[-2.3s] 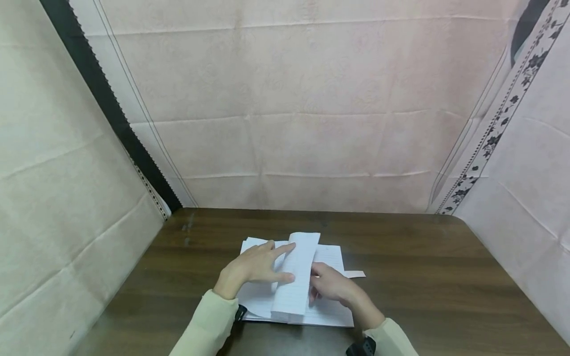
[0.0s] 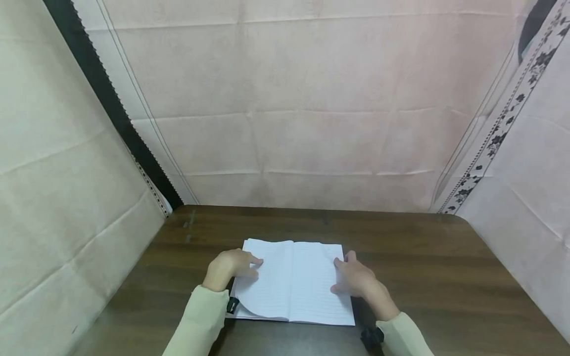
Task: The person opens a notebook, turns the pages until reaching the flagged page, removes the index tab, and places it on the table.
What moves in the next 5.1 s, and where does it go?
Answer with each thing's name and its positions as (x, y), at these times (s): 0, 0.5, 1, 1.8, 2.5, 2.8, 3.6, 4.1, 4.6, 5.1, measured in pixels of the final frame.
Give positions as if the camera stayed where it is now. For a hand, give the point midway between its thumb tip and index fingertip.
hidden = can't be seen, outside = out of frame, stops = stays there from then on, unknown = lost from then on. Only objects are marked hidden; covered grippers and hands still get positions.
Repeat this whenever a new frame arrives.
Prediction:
right hand: (331, 275) (329, 277) (329, 252) (306, 262) (292, 277) (288, 277) (299, 286) (326, 276) (335, 275) (335, 275)

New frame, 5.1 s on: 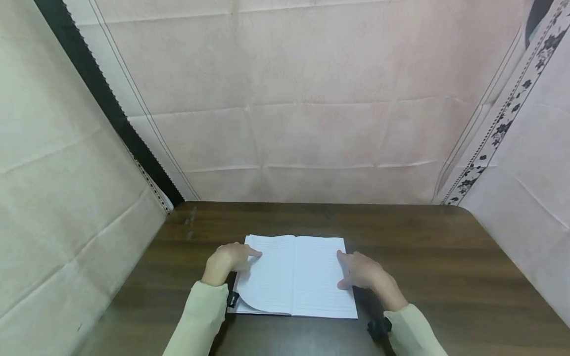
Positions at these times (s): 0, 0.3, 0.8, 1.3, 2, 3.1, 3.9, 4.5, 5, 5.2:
right hand: (336, 269) (337, 268) (339, 269) (339, 258) (339, 250) (337, 255) (334, 250) (336, 241) (334, 245) (335, 246)

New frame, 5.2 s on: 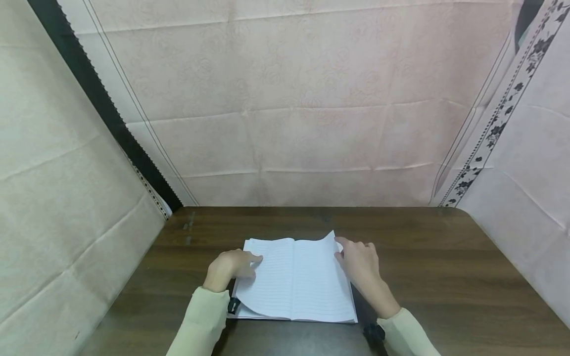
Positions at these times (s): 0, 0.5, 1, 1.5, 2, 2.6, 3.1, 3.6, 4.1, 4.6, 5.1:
left hand: (255, 267) (255, 267) (256, 268) (256, 268) (257, 267) (256, 255) (261, 236) (261, 266) stops
right hand: (334, 249) (332, 250) (331, 247) (318, 248) (295, 259) (278, 277) (276, 311) (305, 274) (337, 268) (336, 270) (341, 274)

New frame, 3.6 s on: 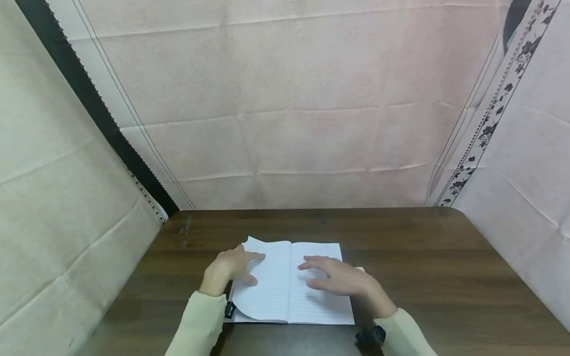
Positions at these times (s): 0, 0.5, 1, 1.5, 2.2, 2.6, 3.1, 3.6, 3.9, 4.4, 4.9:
pale pink index tab: (360, 269) hidden hidden hidden hidden hidden hidden (347, 272) (347, 272) (350, 273) (358, 269)
left hand: (258, 269) (255, 271) (257, 270) (257, 270) (262, 270) (286, 275) (305, 284) (320, 283) stops
right hand: (301, 276) (334, 270) (333, 272) (338, 275) (337, 272) (337, 271) (338, 272) (339, 272) (339, 273) (343, 275) (352, 269)

